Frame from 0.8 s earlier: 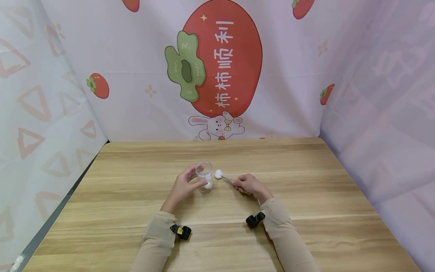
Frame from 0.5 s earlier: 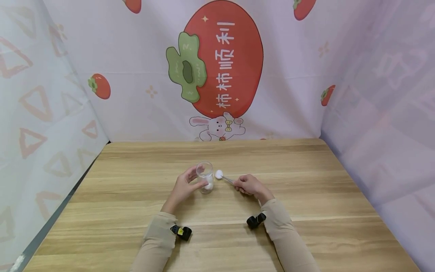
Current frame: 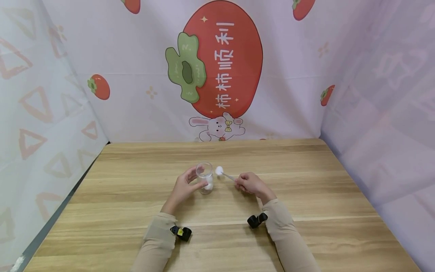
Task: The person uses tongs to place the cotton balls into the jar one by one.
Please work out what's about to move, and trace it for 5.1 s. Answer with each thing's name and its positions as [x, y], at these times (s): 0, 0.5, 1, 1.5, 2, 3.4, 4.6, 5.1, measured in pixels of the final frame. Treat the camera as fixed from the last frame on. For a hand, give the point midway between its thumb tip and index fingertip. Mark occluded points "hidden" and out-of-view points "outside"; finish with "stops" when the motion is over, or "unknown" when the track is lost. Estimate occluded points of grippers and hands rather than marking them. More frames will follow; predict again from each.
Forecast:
white cotton ball: [220, 171] [220, 165] [219, 163] [218, 161] [215, 161] [207, 166] [208, 172] hidden

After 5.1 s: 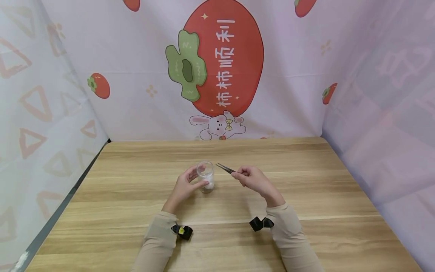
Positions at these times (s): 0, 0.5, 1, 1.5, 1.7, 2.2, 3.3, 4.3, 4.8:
metal tweezers: [232, 172] [233, 169] [238, 168] [240, 165] [239, 166] [241, 169] [241, 181] stops
right hand: [235, 179] [236, 174] [238, 172] [238, 169] [238, 171] [241, 172] [242, 182] stops

